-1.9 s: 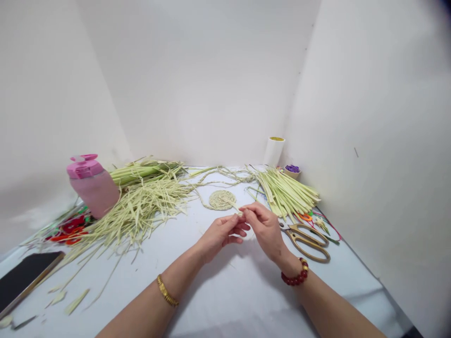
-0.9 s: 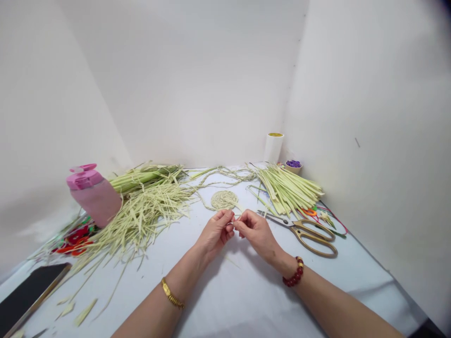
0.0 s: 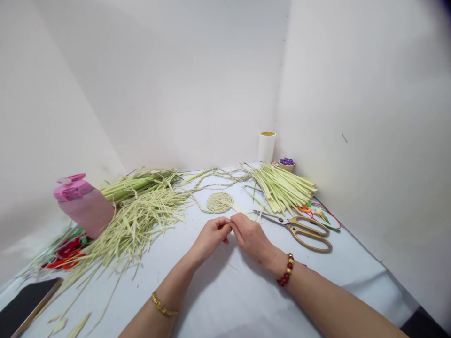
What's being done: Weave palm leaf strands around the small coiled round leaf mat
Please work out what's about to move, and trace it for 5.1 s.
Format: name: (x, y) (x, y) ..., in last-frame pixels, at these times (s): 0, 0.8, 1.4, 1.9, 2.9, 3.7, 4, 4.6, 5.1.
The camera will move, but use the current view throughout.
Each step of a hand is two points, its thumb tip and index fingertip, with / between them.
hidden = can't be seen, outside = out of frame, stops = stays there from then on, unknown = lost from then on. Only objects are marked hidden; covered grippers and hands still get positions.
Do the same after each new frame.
left hand: (235, 226)/(237, 233) (231, 223)/(235, 226) (232, 224)/(233, 223) (231, 223)/(236, 225) (233, 221)/(230, 228) (231, 223)/(234, 226) (231, 224)/(234, 223) (231, 220)/(230, 227) (233, 219)/(230, 228)
right hand: (234, 225)/(228, 229) (233, 215)/(237, 224) (232, 221)/(235, 225) (232, 222)/(237, 224) (234, 223)/(235, 227) (233, 217)/(237, 224) (232, 217)/(236, 226) (231, 218)/(234, 220) (236, 221)/(236, 226)

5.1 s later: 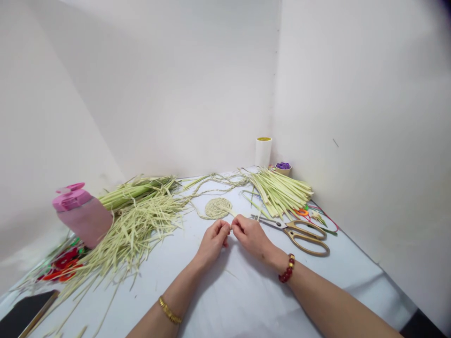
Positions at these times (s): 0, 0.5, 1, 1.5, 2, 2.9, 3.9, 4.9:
thin palm leaf strand: (231, 224) (231, 224) (230, 223) (231, 220) (232, 223) (233, 224) (229, 220) (223, 233)
left hand: (231, 224)/(229, 234) (227, 225)/(228, 228) (231, 227)/(228, 234) (222, 216)/(223, 225) (230, 226)/(231, 229) (231, 227)/(230, 234) (222, 219)/(221, 222) (229, 238)/(224, 211)
right hand: (235, 226)/(235, 231) (232, 224)/(236, 228) (233, 227)/(233, 232) (235, 225)/(234, 230) (238, 227)/(235, 230) (238, 223)/(231, 218) (236, 225)/(234, 230) (234, 239)/(215, 229)

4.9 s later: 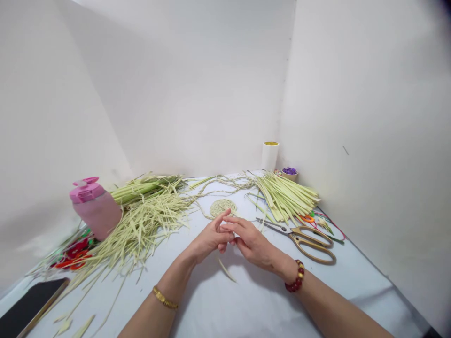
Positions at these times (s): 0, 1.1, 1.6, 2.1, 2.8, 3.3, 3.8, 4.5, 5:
thin palm leaf strand: (229, 234) (236, 221) (233, 221) (236, 223) (232, 227) (234, 223) (238, 231) (230, 230) (234, 226)
left hand: (235, 238)/(230, 212) (235, 226)/(239, 225) (232, 221)/(233, 226) (235, 223)/(236, 223) (230, 220)/(227, 222) (234, 221)/(233, 225) (243, 232)/(242, 236) (231, 219)/(227, 223) (233, 230)/(231, 235)
right hand: (239, 240)/(221, 229) (241, 225)/(241, 231) (238, 229)/(237, 236) (240, 226)/(241, 235) (235, 232)/(234, 240) (240, 223)/(235, 230) (239, 222)/(239, 228) (231, 234)/(233, 237) (240, 229)/(236, 233)

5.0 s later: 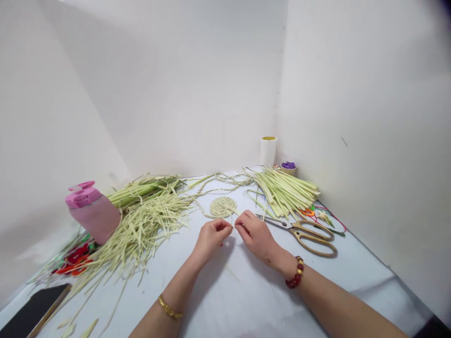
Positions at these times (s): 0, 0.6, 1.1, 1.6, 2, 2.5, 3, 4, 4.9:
left hand: (233, 228)/(231, 232) (234, 228)/(236, 233) (235, 229)/(238, 233) (228, 223)/(228, 228) (235, 224)/(233, 229) (237, 224)/(235, 231) (237, 225)/(233, 230) (239, 226)/(236, 234) (239, 226)/(238, 227)
right hand: (240, 226)/(236, 231) (239, 223)/(242, 228) (239, 226)/(243, 235) (246, 216)/(244, 206) (239, 225)/(238, 232) stops

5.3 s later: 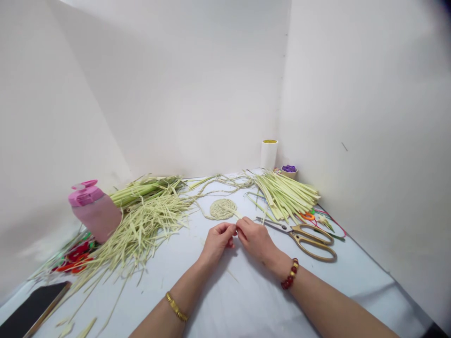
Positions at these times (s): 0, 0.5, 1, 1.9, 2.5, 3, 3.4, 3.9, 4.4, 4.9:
thin palm leaf strand: (236, 224) (236, 225) (238, 226) (233, 227) (231, 229) (229, 234) (230, 232) (236, 229) (238, 224) (240, 230)
left hand: (237, 225)/(237, 234) (236, 225)/(234, 229) (239, 226)/(236, 231) (232, 223)/(229, 226) (231, 223)/(228, 225) (231, 224)/(228, 228) (229, 222)/(226, 228) (234, 224)/(234, 230) (237, 227)/(234, 233) (225, 225)/(222, 227)
right hand: (241, 230)/(238, 235) (235, 227)/(237, 234) (239, 235)/(243, 241) (238, 232)/(237, 231) (239, 235)/(232, 236) (238, 241)/(227, 245) (235, 238)/(231, 247) (243, 219)/(240, 217) (242, 222)/(244, 228) (244, 225)/(249, 231)

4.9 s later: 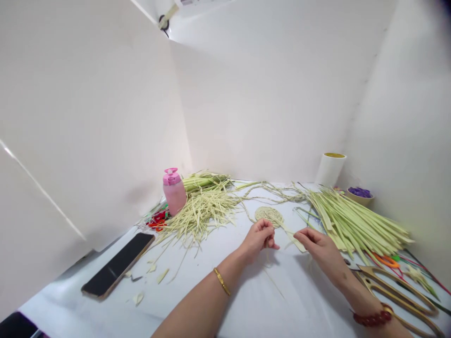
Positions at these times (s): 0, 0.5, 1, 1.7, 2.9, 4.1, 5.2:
thin palm leaf strand: (292, 238) (288, 230) (292, 232) (294, 228) (296, 231) (278, 224) (288, 224)
left hand: (277, 228)/(272, 230) (275, 223)/(278, 217) (292, 237)/(296, 239) (287, 232)/(283, 234) (289, 236)/(285, 240) (279, 218)/(276, 219) (280, 223)/(277, 223)
right hand: (297, 235)/(300, 244) (296, 232)/(296, 239) (294, 229)/(298, 250) (297, 224)/(303, 243) (303, 222)/(305, 243) (291, 233)/(278, 232) (297, 229)/(290, 229)

